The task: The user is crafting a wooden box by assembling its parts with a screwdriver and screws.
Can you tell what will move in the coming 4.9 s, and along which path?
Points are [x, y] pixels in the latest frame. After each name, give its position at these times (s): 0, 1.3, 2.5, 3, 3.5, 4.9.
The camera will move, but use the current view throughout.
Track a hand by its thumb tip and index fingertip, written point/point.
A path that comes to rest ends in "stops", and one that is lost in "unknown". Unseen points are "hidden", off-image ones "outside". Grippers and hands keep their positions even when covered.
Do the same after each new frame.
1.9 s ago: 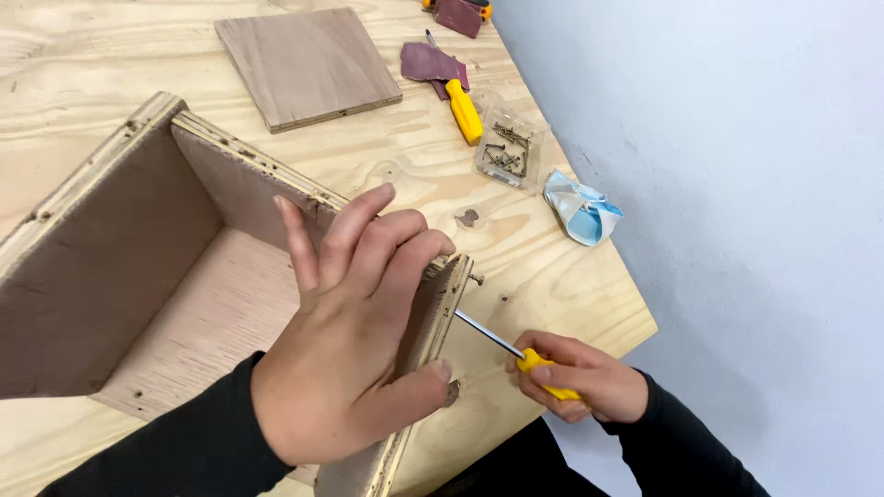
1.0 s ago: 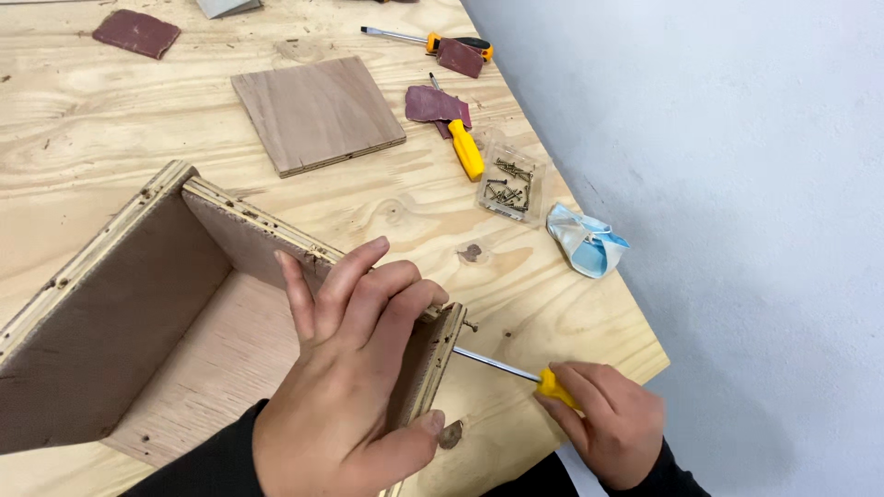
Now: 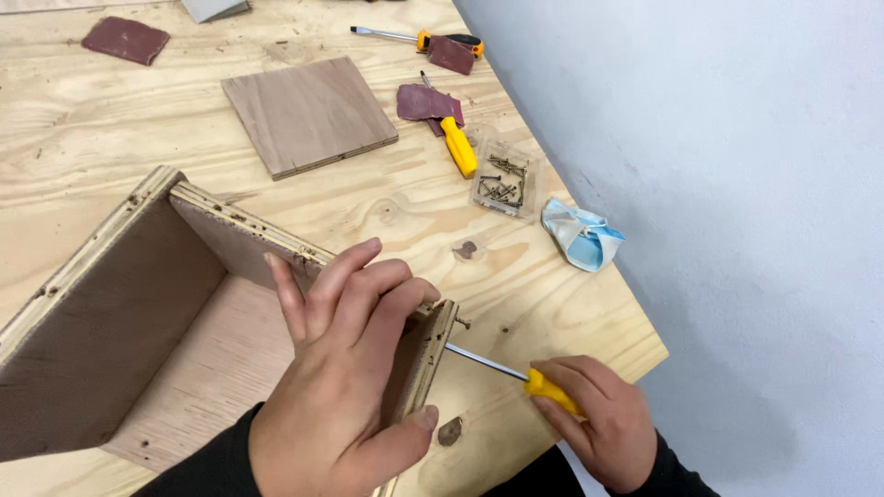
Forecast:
yellow-handled Phillips screwdriver: [526, 378] [521, 369] [513, 351] [500, 344] [500, 334] [497, 330]
partly assembled plywood box: [214, 348] [215, 346] [210, 363] [217, 364] [134, 364] [159, 365]
left hand: [436, 415]/[433, 299] [434, 413]/[432, 291] outside/[489, 463] [461, 495]/outside [384, 386]/[387, 357] [375, 281]/[332, 268]
right hand: [536, 397]/[534, 374] [525, 379]/[527, 359] [527, 369]/[519, 347] [516, 353]/[510, 361] [505, 351]/[505, 323] [504, 339]/[510, 337]

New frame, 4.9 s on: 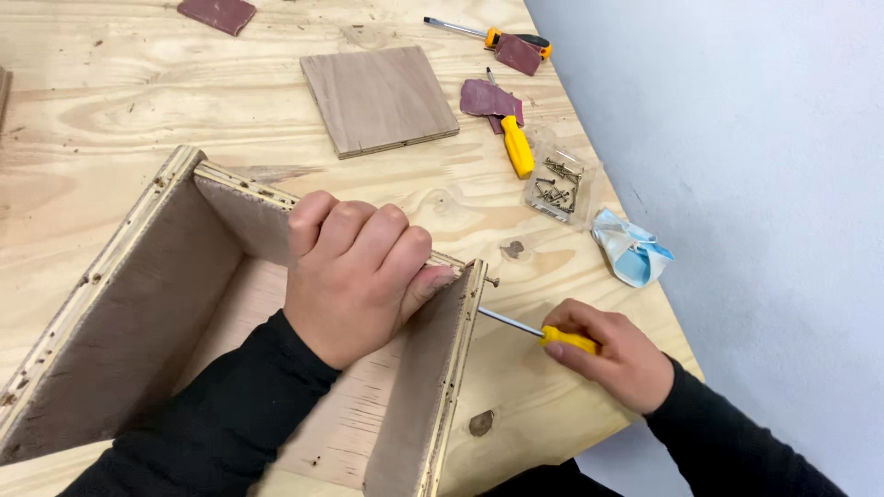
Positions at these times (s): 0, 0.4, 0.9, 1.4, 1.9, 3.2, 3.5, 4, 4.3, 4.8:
yellow-handled Phillips screwdriver: [541, 334] [537, 336] [536, 330] [528, 333] [541, 324] [604, 312] [588, 297] [589, 285] [599, 280] [503, 300]
partly assembled plywood box: [256, 318] [233, 316] [216, 324] [216, 326] [220, 318] [231, 318] [215, 322] [205, 316] [215, 312] [225, 325]
brass wood screw: [492, 282] [492, 282] [492, 282] [492, 282] [492, 282] [480, 273] stops
left hand: [451, 267]/[406, 250] [450, 266]/[413, 261] [440, 268]/[409, 257] [404, 266]/[403, 257] [389, 277]/[397, 265] [424, 260]/[413, 242] [419, 250]/[410, 242] [433, 260]/[416, 279] [434, 259]/[414, 274] [443, 267]/[417, 267]
right hand: [548, 343]/[553, 342] [548, 338]/[543, 358] [542, 340]/[545, 306] [546, 338]/[540, 355] [555, 327]/[556, 361] [620, 316]/[629, 300] [612, 308]/[591, 308] [601, 302]/[605, 276] [601, 291]/[613, 269] [515, 296]/[497, 289]

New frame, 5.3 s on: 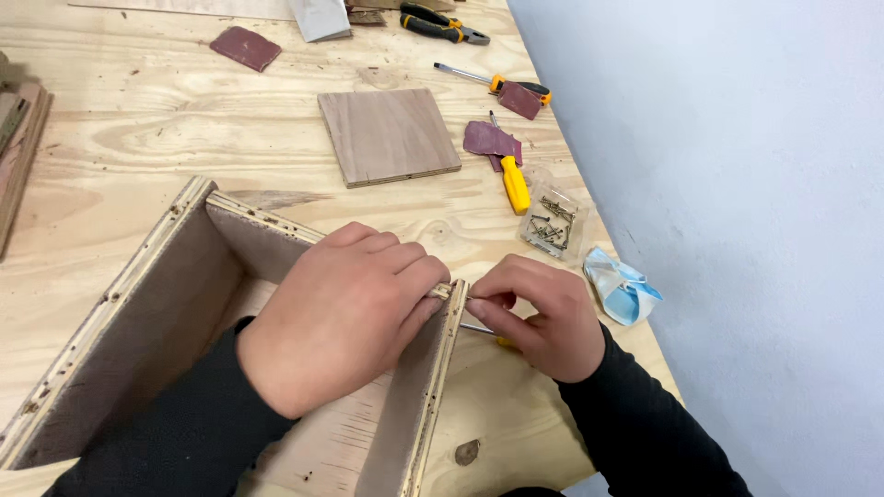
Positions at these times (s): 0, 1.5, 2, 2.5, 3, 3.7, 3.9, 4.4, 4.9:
left hand: [439, 298]/[420, 297] [440, 297]/[432, 290] [443, 296]/[434, 289] [445, 295]/[435, 289] [448, 296]/[433, 293] [445, 304]/[431, 296] [444, 301]/[432, 294] [452, 301]/[439, 289] [454, 300]/[444, 285]
right hand: [470, 299]/[477, 308] [459, 332]/[457, 286] [457, 334]/[457, 287] [458, 331]/[458, 285] [463, 313]/[458, 292] [476, 310]/[477, 304] [477, 313]/[464, 291] [484, 313]/[454, 294] [477, 317]/[456, 292]

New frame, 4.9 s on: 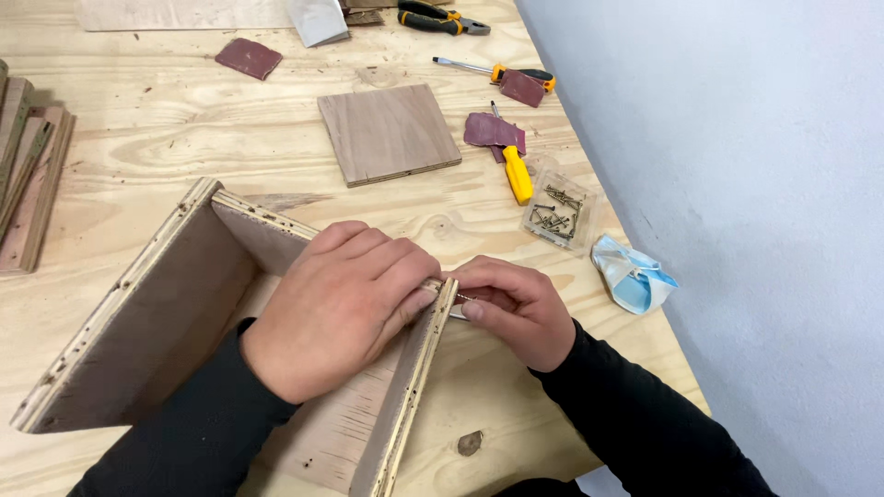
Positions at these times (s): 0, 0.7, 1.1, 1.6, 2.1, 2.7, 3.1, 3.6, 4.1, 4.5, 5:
partly assembled plywood box: [242, 329] [247, 324] [250, 327] [248, 330] [263, 343] [267, 351] [266, 351] [265, 354] stops
left hand: [436, 291]/[427, 278] [428, 288]/[414, 274] [429, 288]/[419, 267] [444, 298]/[427, 286] [431, 301]/[436, 292] [428, 303]/[437, 287] stops
right hand: [465, 308]/[445, 285] [473, 305]/[455, 288] [478, 309]/[456, 287] [477, 309]/[452, 289] [474, 309]/[462, 292] [478, 304]/[475, 300] [490, 293]/[485, 292] [479, 305]/[472, 293] [471, 311]/[459, 278] [495, 308]/[473, 276] [468, 311]/[464, 289]

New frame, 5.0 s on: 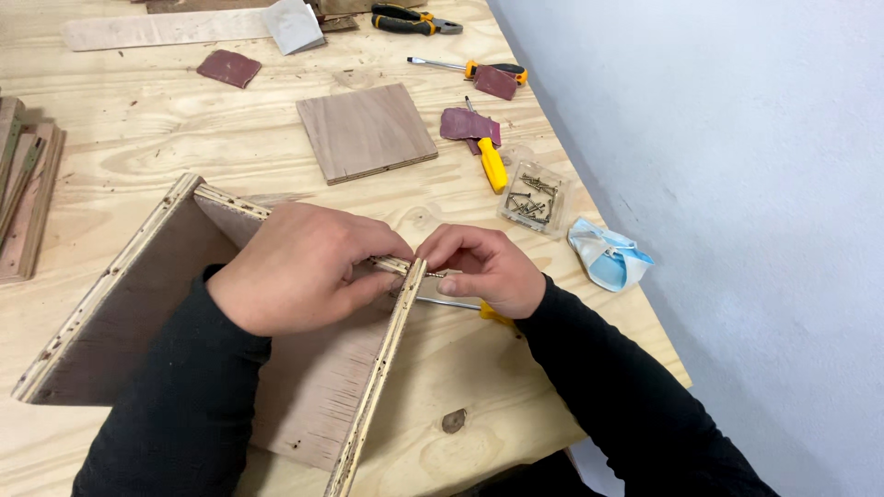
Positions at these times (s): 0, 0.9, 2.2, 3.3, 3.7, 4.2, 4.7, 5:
yellow-handled Phillips screwdriver: [481, 308] [545, 337] [570, 313] [561, 287] [556, 303] [551, 305] [562, 303] [562, 304]
right hand: [438, 288]/[434, 268] [569, 357]/[566, 327] [591, 318]/[597, 311] [568, 301]/[575, 277] [570, 331]/[573, 299] [572, 306]/[563, 324] [566, 320]/[577, 294] [575, 323]/[581, 298]

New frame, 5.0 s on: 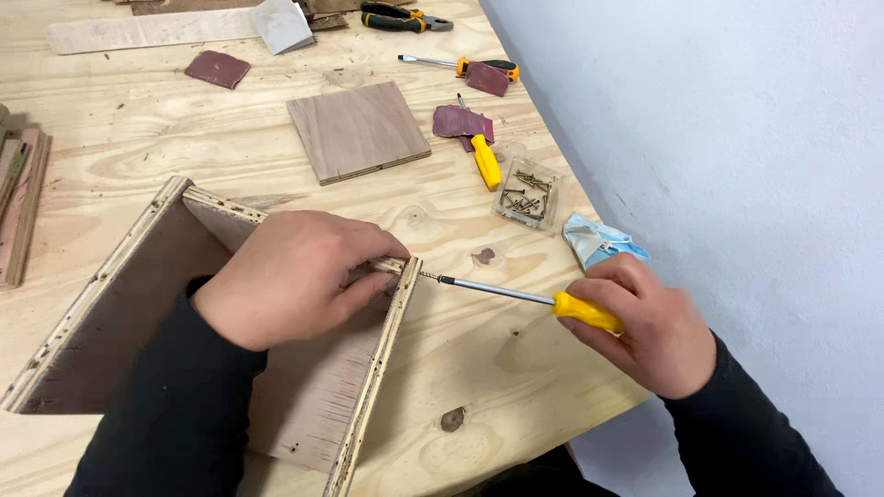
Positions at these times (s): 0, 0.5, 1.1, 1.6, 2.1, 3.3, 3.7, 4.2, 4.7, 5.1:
yellow-handled Phillips screwdriver: [554, 301] [558, 284] [555, 279] [559, 291] [562, 293] [561, 311] [546, 321] [542, 313] [556, 300] [547, 298]
left hand: [392, 278]/[402, 262] [389, 278]/[396, 263] [390, 278]/[398, 263] [389, 279]/[404, 259] [390, 273]/[416, 256] [393, 272]/[421, 256] [391, 272]/[420, 255] [392, 270]/[419, 255] [389, 265]/[370, 255] [389, 262]/[375, 247]
right hand: [568, 320]/[574, 295] [578, 298]/[578, 271] [577, 294]/[566, 265] [578, 303]/[581, 270] [593, 300]/[587, 281] [580, 328]/[589, 306] [568, 354]/[570, 323] [566, 330]/[554, 327] [566, 314]/[574, 289] [568, 331]/[568, 302]

